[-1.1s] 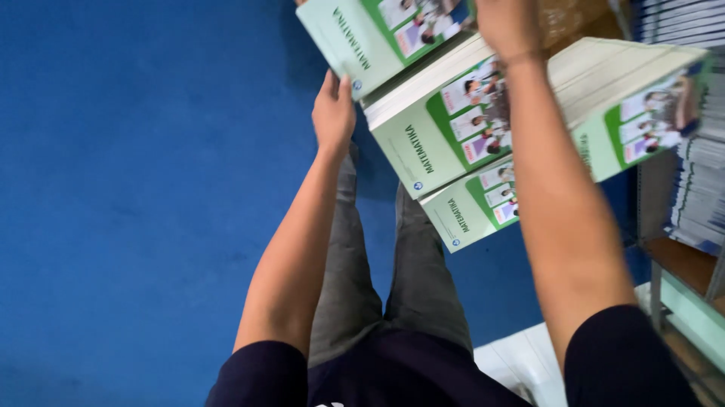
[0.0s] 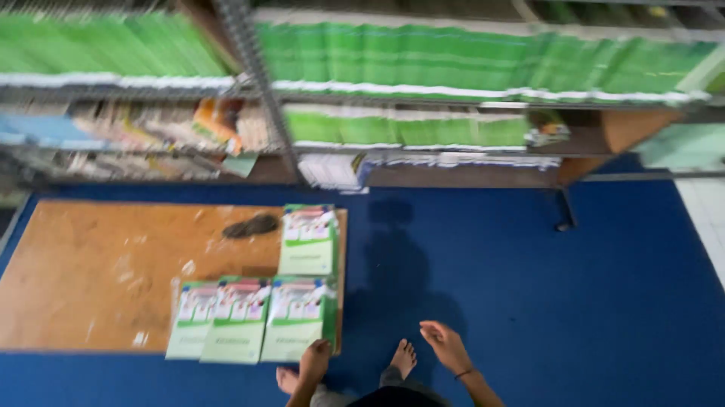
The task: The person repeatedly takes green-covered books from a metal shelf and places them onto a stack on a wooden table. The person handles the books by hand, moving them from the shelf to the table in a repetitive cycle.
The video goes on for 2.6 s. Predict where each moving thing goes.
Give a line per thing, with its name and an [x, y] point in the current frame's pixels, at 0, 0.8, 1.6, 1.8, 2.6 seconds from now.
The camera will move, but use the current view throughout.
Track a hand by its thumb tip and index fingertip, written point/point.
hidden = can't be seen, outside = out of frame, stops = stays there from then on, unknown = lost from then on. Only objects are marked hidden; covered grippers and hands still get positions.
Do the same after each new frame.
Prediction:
left hand: [329, 344]/[328, 342] [426, 215]/[424, 204] outside outside outside
right hand: [422, 332]/[421, 326] [512, 240]/[511, 232] outside outside outside

